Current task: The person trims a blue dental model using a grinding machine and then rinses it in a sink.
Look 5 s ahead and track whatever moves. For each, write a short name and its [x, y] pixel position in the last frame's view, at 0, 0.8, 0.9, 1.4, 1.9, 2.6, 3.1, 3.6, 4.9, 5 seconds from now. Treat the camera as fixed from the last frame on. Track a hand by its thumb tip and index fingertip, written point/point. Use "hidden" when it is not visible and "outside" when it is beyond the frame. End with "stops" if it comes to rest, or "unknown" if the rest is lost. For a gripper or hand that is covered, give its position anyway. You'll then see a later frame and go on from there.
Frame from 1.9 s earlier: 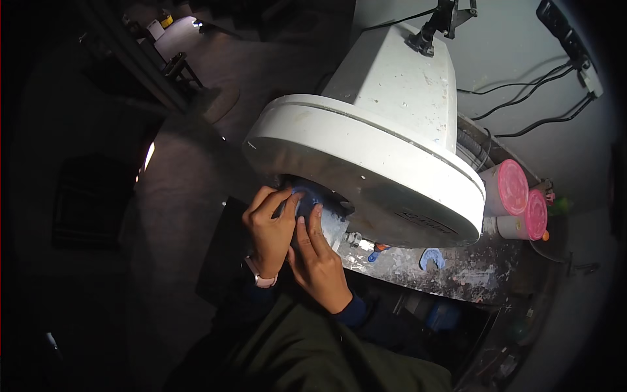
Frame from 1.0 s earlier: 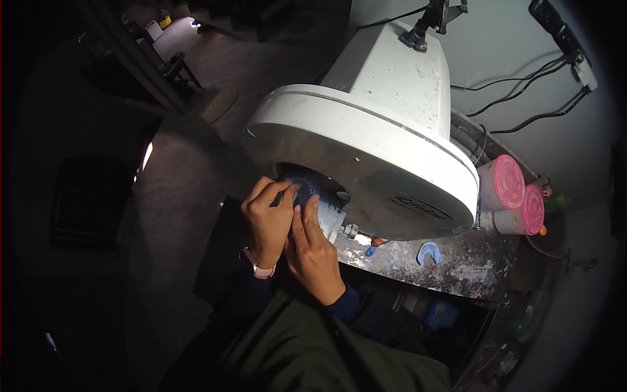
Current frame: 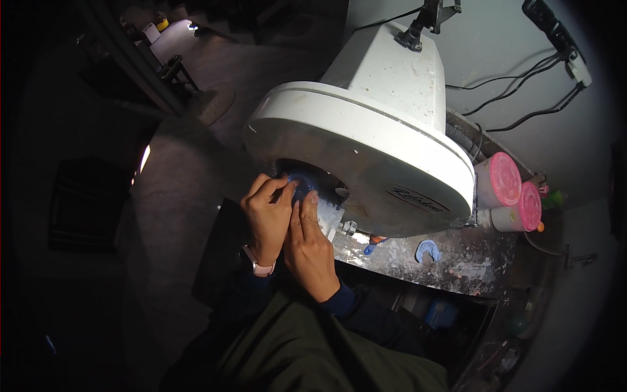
solid blue dental model with flat base: [301, 185] [303, 185] [303, 186] [302, 184] [303, 213] [410, 266] [403, 246] stops
light blue horseshoe-shaped dental model: [427, 248] [427, 248] [427, 248] [427, 248] [427, 248] [427, 248] [423, 248] [427, 250] [289, 213] [288, 213]
left hand: [292, 181]/[288, 178] [293, 181]/[290, 176] [294, 181]/[290, 176] [291, 182]/[283, 182] [288, 210]/[277, 219] [287, 224]/[287, 204] [283, 209]/[289, 198] [285, 209]/[290, 201] [289, 239]/[277, 197] [289, 237]/[277, 195]
right hand: [293, 233]/[299, 200] [294, 231]/[298, 201] [294, 231]/[298, 200] [294, 223]/[300, 197] [311, 239]/[322, 226] [417, 268]/[427, 258] [422, 244]/[432, 238] [416, 257]/[440, 248] [302, 253]/[309, 224] [303, 251]/[311, 222]

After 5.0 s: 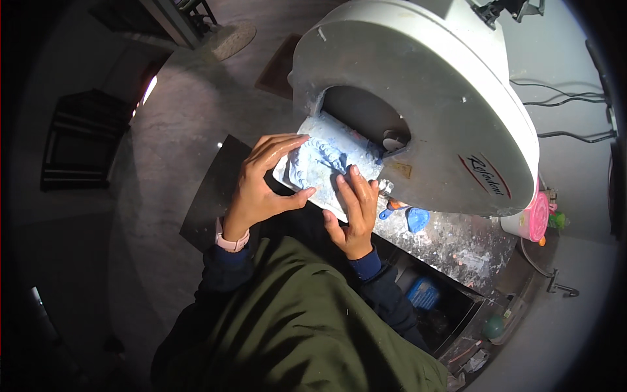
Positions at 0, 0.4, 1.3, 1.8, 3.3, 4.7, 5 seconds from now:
light blue horseshoe-shaped dental model: [315, 158] [330, 178] [403, 257] [410, 285] [413, 311] [397, 260] [343, 182]
left hand: [312, 186]/[307, 135] [338, 245]/[311, 135] outside/[424, 243] [318, 387]/[397, 222] outside/[423, 251] [342, 340]/[371, 240] [337, 223]/[335, 152]
right hand: [323, 205]/[339, 173] [335, 264]/[373, 219] [361, 335]/[396, 313] [363, 357]/[369, 350] [352, 359]/[362, 364] [366, 326]/[400, 306] [352, 238]/[380, 199]

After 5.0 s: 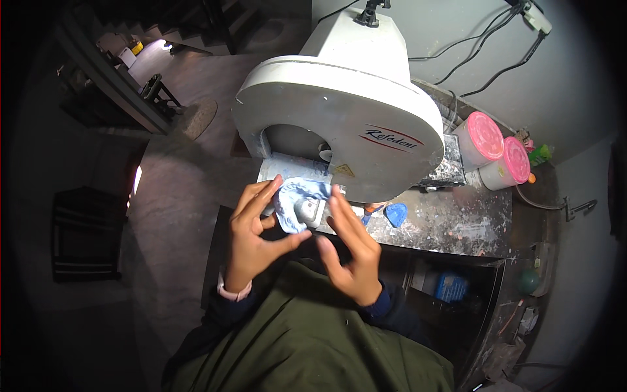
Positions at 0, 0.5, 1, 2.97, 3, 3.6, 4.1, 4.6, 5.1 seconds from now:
light blue horseshoe-shaped dental model: [297, 195] [289, 180] [288, 170] [283, 175] stops
left hand: [306, 230]/[282, 174] [291, 201]/[272, 167] [289, 190]/[273, 158] [290, 195]/[271, 161] stops
right hand: [321, 237]/[329, 198] [292, 216]/[299, 183] [290, 204]/[300, 171] unknown

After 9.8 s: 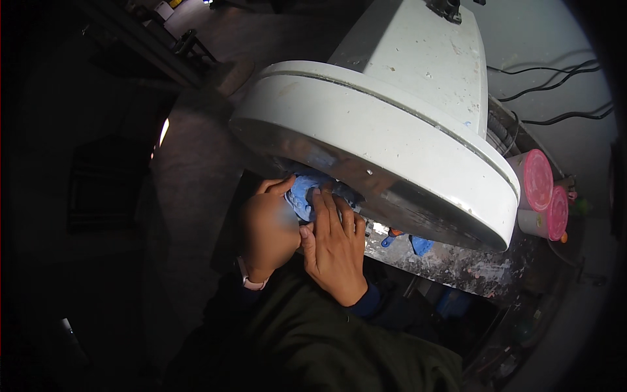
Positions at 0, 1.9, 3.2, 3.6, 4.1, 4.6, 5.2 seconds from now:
left hand: [311, 212]/[294, 174] [305, 214]/[299, 166] [299, 215]/[301, 198] [305, 213]/[304, 199] [312, 208]/[306, 200] stops
right hand: [301, 224]/[320, 189] [297, 226]/[320, 191] [306, 231]/[310, 208] [311, 238]/[317, 214] [308, 245]/[323, 213] stops

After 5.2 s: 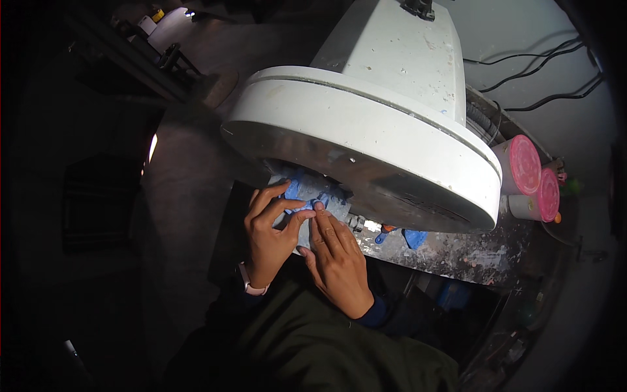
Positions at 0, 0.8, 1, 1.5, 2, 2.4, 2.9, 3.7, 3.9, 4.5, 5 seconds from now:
left hand: [308, 210]/[300, 202] [309, 208]/[301, 200] [309, 208]/[301, 199] [306, 204]/[291, 188] [293, 206]/[288, 183] [291, 202]/[289, 182] [294, 216]/[288, 187] [293, 217]/[294, 181] stops
right hand: [305, 248]/[316, 215] [304, 246]/[317, 213] [303, 246]/[317, 213] [300, 244]/[314, 215] [292, 249]/[306, 219] [290, 249]/[303, 221] [298, 240]/[305, 212] [282, 237]/[304, 197] [282, 237]/[306, 197] stops

